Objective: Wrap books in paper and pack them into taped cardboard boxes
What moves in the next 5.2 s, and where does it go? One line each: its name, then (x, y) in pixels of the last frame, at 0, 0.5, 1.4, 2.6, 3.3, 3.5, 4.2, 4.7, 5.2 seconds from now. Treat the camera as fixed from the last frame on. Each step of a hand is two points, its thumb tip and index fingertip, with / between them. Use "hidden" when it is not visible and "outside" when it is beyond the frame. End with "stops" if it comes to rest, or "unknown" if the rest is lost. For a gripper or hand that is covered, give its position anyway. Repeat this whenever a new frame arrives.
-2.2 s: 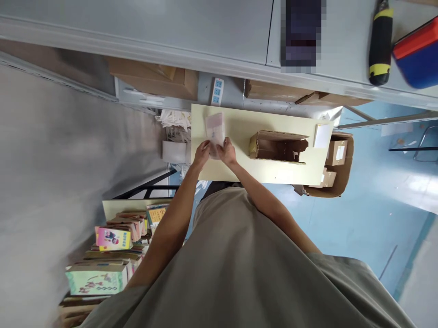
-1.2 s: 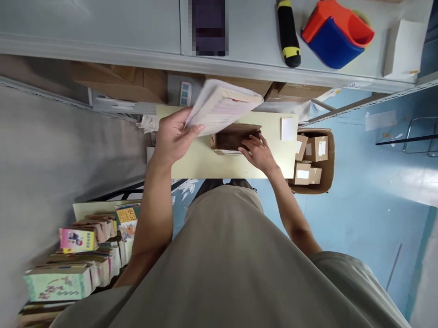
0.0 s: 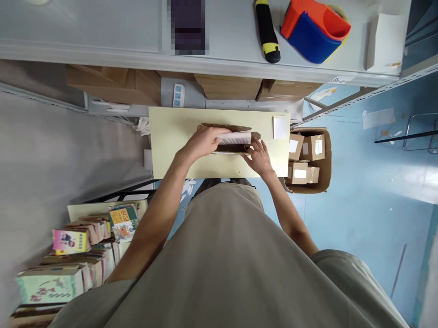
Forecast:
orange and blue tape dispenser: (315, 30) (315, 30) (315, 30) (315, 30) (315, 30) (315, 30) (315, 30) (313, 28) (241, 126)
left hand: (219, 142)/(232, 134) (225, 144)/(235, 138) (205, 150)/(189, 130) (214, 139)/(204, 118) (211, 140)/(211, 138) (210, 140)/(211, 137) (262, 72)/(264, 65) (285, 72)/(288, 65) (237, 145)/(230, 144)
right hand: (242, 154)/(243, 151) (243, 154)/(243, 154) (244, 153)/(255, 133) (245, 144)/(250, 126) (246, 140)/(244, 142) (246, 138)/(245, 141) (302, 55)/(310, 36) (306, 42)/(301, 40) (236, 138)/(242, 134)

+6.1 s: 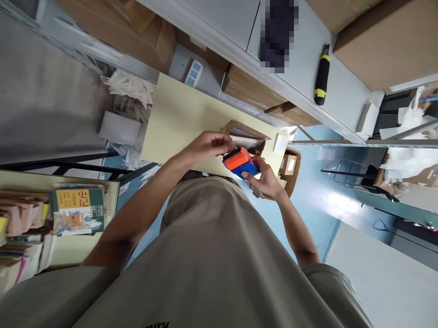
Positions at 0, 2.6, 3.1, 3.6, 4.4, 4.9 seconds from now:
small cardboard box: (245, 140) (246, 144) (247, 147) (248, 149) (243, 146) (245, 147)
orange and blue tape dispenser: (242, 165) (237, 123) (239, 125) (240, 124) (240, 123) (245, 127)
left hand: (239, 148)/(231, 149) (236, 140)/(237, 120) unknown
right hand: (240, 173)/(246, 164) (221, 113)/(245, 123) (224, 125)/(245, 125) (225, 122)/(246, 123) (227, 122)/(245, 123) (233, 126)/(250, 125)

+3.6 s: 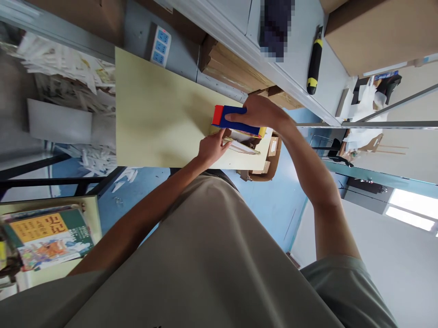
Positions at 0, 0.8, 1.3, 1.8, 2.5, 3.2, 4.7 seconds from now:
orange and blue tape dispenser: (238, 119) (238, 118) (245, 123) (251, 128) (253, 126) (257, 128) (252, 119)
left hand: (230, 143)/(226, 132) (256, 157)/(248, 131) (257, 155)/(251, 128) (257, 154)/(256, 137) (264, 155)/(266, 137) (258, 155)/(258, 135) (253, 135)/(247, 131)
right hand: (223, 119)/(243, 118) (225, 118)/(242, 117) (233, 123)/(251, 121) (235, 130)/(254, 125) (241, 125)/(259, 120) (244, 128)/(260, 126) (242, 120)/(254, 114)

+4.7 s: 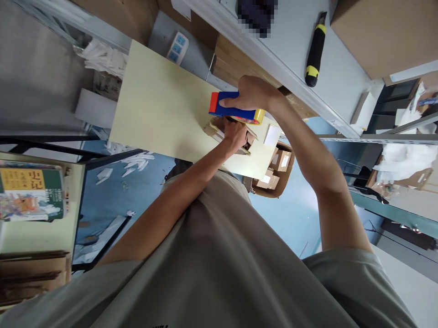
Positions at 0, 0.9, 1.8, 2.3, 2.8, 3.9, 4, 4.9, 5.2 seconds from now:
small cardboard box: (231, 134) (227, 138) (229, 136) (229, 135) (235, 140) (236, 144) (234, 143) (219, 142) (213, 141)
orange and blue tape dispenser: (236, 107) (228, 108) (246, 138) (246, 142) hidden (269, 173) (268, 173) (258, 160) (258, 163)
left hand: (248, 134)/(244, 129) (245, 138)/(242, 140) unknown
right hand: (222, 104)/(240, 103) (212, 104)/(228, 104) (236, 132)/(248, 133) (240, 137)/(250, 139) unknown

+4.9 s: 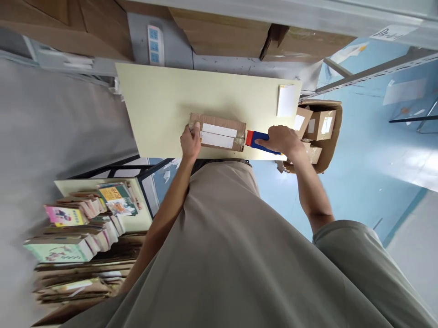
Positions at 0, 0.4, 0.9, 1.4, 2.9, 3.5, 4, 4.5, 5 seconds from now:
small cardboard box: (218, 132) (212, 133) (204, 131) (204, 131) (207, 128) (206, 129) (205, 127) (209, 110) (214, 118)
orange and blue tape dispenser: (264, 142) (261, 147) (254, 140) (252, 133) outside stops
left hand: (194, 120)/(195, 126) (190, 119)/(190, 132) (181, 121)/(179, 135) (181, 121)/(182, 132) (184, 115)/(177, 108) (196, 128)/(187, 132) (195, 128)/(186, 129) (185, 126)/(187, 123) (191, 138)/(196, 132)
right hand: (255, 142)/(267, 144) (256, 147)/(267, 151) (249, 142)/(259, 139) (240, 140)/(247, 137) (347, 1)/outside (220, 128)/(234, 127) (222, 130)/(234, 132) (236, 136)/(238, 131) (233, 137)/(235, 135)

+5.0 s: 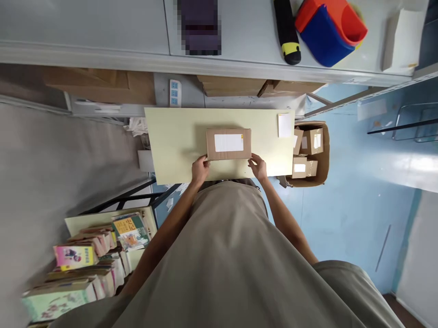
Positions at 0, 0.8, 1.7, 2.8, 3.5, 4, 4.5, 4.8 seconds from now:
white shipping label: (285, 125) (285, 125) (284, 122) (293, 119) (290, 138) (286, 143) (288, 155) (283, 148)
left hand: (208, 162)/(211, 156) (266, 136)/(268, 128) (266, 141)/(268, 137) (270, 136)/(271, 130) (274, 143)/(278, 140) (273, 142)/(274, 138) (287, 143)/(280, 151) (268, 152)/(260, 154)
right hand: (247, 157)/(246, 155) (276, 132)/(282, 128) (278, 131)/(281, 128) (291, 133)/(287, 130) (289, 148)/(282, 151) (287, 155)/(282, 158) (289, 150)/(289, 154) (289, 142)/(286, 148)

